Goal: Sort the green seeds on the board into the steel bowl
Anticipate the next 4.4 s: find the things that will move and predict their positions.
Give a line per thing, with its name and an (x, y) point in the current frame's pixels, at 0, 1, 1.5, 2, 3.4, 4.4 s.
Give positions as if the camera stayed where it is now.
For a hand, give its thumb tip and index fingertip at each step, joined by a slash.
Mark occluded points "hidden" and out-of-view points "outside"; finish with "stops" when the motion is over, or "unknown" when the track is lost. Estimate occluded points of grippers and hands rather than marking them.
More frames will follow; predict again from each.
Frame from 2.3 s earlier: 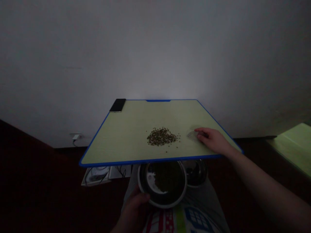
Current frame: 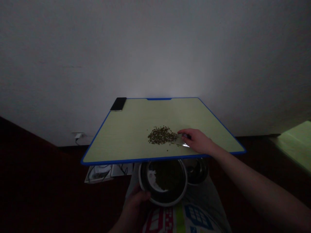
clear plastic scraper: (181, 140) (177, 142) (189, 147) (174, 148) (166, 158) (165, 153)
right hand: (183, 137)/(176, 134) (181, 141)/(174, 137) (193, 146)/(189, 142) (179, 147)/(175, 143) (169, 161)/(161, 159) (167, 150)/(160, 147)

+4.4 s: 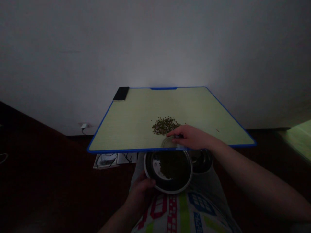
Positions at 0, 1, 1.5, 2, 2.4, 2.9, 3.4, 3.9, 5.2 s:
clear plastic scraper: (170, 143) (189, 131) (189, 131) (178, 141) (179, 142) (200, 128) (191, 128) (184, 131) (184, 135)
right hand: (172, 140)/(165, 137) (194, 130)/(189, 127) (191, 129)/(185, 126) (181, 139)/(175, 136) (184, 141)/(176, 138) (203, 128)/(199, 125) (195, 127)/(190, 124) (188, 130)/(182, 127) (189, 132)/(182, 130)

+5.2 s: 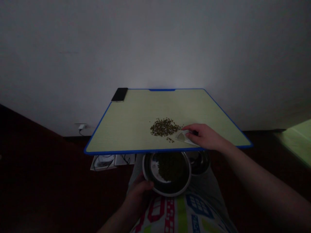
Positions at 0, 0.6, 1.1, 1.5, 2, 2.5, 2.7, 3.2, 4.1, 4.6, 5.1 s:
clear plastic scraper: (183, 137) (184, 138) (182, 140) (180, 138) (179, 138) (178, 138) (176, 140) (174, 143) (179, 141) (182, 137) (181, 139)
right hand: (187, 134)/(181, 131) (188, 137)/(182, 134) (185, 137)/(179, 134) (184, 136)/(178, 133) (183, 136)/(176, 133) (182, 137)/(175, 134) (181, 137)/(174, 134) (179, 139)/(171, 137) (184, 139)/(178, 134) (187, 137)/(182, 132) (185, 136)/(179, 132)

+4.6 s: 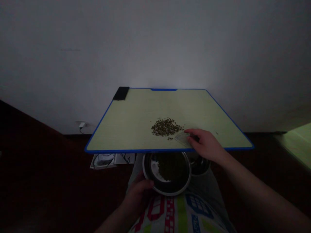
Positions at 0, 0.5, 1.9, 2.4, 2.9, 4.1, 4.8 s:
clear plastic scraper: (183, 137) (182, 139) (177, 139) (176, 140) (175, 139) (180, 137) (176, 137)
right hand: (188, 137)/(183, 132) (185, 137)/(180, 132) (182, 137)/(174, 133) (181, 139)/(174, 135) (180, 138)/(174, 133) (184, 136)/(179, 131) (181, 135)/(174, 132)

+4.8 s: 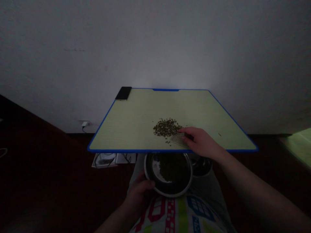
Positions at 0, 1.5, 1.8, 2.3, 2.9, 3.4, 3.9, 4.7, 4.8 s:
clear plastic scraper: (178, 138) (167, 136) (165, 140) (165, 144) (166, 148) (190, 144) (176, 138) (183, 135) (183, 135)
right hand: (183, 136)/(176, 133) (172, 133)/(165, 129) (170, 136)/(161, 133) (169, 140)/(161, 137) (170, 145)/(162, 143) (196, 143)/(188, 141) (183, 138)/(175, 136) (190, 136)/(183, 133) (190, 136)/(183, 132)

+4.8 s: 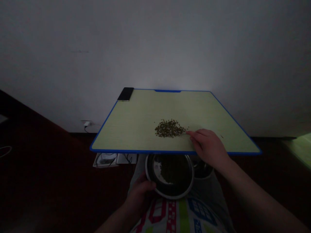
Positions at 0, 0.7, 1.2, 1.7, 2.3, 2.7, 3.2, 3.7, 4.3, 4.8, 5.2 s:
clear plastic scraper: (185, 136) (179, 136) (176, 137) (177, 135) (175, 135) (174, 136) (176, 134) (175, 136) (174, 134) (171, 135) (171, 135)
right hand: (192, 137)/(185, 134) (187, 137)/(179, 134) (183, 138)/(175, 136) (183, 137)/(176, 134) (182, 136)/(175, 134) (181, 137)/(174, 135) (182, 135)/(175, 133) (182, 137)/(175, 134) (181, 135)/(173, 133) (178, 135)/(171, 133) (176, 136)/(169, 134)

